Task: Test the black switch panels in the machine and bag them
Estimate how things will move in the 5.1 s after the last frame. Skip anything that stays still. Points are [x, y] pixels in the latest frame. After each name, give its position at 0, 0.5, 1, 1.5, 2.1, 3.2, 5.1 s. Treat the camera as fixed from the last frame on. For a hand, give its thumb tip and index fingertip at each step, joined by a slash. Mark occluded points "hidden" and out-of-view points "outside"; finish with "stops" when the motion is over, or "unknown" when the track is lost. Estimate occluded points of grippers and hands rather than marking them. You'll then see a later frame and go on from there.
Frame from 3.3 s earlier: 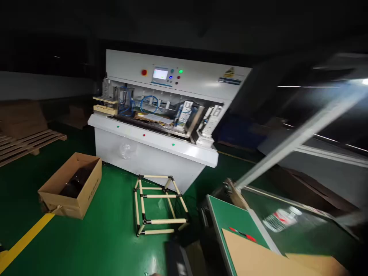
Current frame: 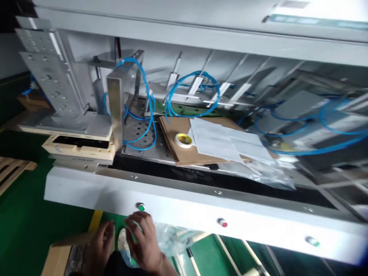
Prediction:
left hand: [113, 225]/[113, 220] [143, 230]/[136, 215] [143, 218]/[136, 206] [142, 242]/[131, 228] [152, 256]/[150, 251] [169, 253]/[172, 250] outside
right hand: [129, 229]/[121, 219] [300, 254]/[315, 256] unknown

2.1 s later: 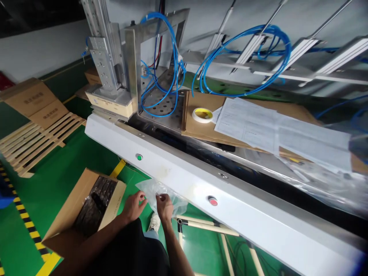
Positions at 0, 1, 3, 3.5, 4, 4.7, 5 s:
small clear plastic bag: hidden hidden hidden [171, 231] [150, 183] [158, 185] [154, 186]
left hand: [145, 199]/[145, 197] [158, 202]/[163, 203] [153, 224]/[162, 225] [160, 240]/[170, 247] [129, 171]/[133, 172] [132, 169]/[137, 171] [137, 168]/[140, 169]

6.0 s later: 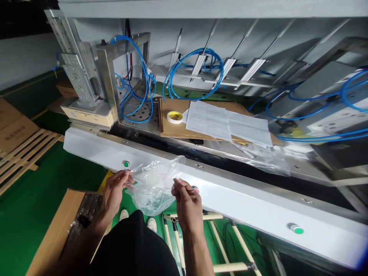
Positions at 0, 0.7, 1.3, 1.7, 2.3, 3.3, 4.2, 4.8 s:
small clear plastic bag: [154, 178] [143, 181] [151, 192] [152, 189] [161, 187] [164, 192] [175, 200] [161, 194]
left hand: [129, 170]/[132, 173] [133, 169]/[130, 180] [132, 174]/[126, 177] [133, 173]/[126, 176] [112, 158]/[120, 159] [141, 174]/[138, 178] [123, 167]/[129, 170] [129, 161]/[131, 163]
right hand: [174, 177]/[174, 182] [156, 179]/[152, 181] [189, 195]/[174, 173] [173, 183]/[167, 183] [187, 179]/[178, 181] [191, 182]/[184, 186] [191, 186]/[185, 180] [183, 193]/[176, 193]

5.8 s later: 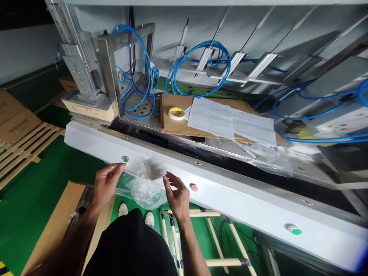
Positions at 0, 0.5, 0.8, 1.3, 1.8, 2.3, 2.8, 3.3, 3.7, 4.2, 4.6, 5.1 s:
small clear plastic bag: [141, 178] [133, 185] [131, 185] [131, 177] [131, 172] [132, 174] [135, 174] [129, 172] [120, 167] [121, 170] [124, 168] [138, 174]
right hand: [165, 175]/[165, 172] [144, 167]/[142, 161] [143, 167]/[141, 169] [162, 170]/[159, 170] [162, 166]/[161, 164] [149, 157]/[151, 159] [151, 158]/[149, 160] [171, 162]/[168, 163] [153, 164]/[158, 156] [141, 160]/[139, 162] [154, 158]/[150, 161] [174, 171]/[170, 169]

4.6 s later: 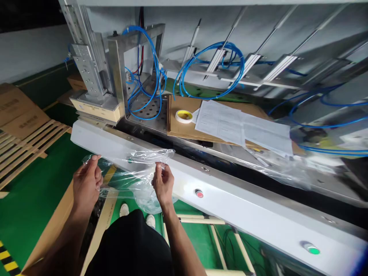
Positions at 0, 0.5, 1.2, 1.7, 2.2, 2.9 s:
small clear plastic bag: [128, 170] [142, 176] [170, 161] [173, 163] [178, 161] [179, 156]
left hand: [100, 153]/[102, 157] [114, 152]/[115, 155] [153, 137]/[149, 143] [160, 137]/[151, 145] [158, 136]/[154, 143] [159, 141]/[154, 139]
right hand: [159, 162]/[154, 164] [179, 175]/[175, 173] [199, 203]/[200, 195] [198, 172]/[200, 173] unknown

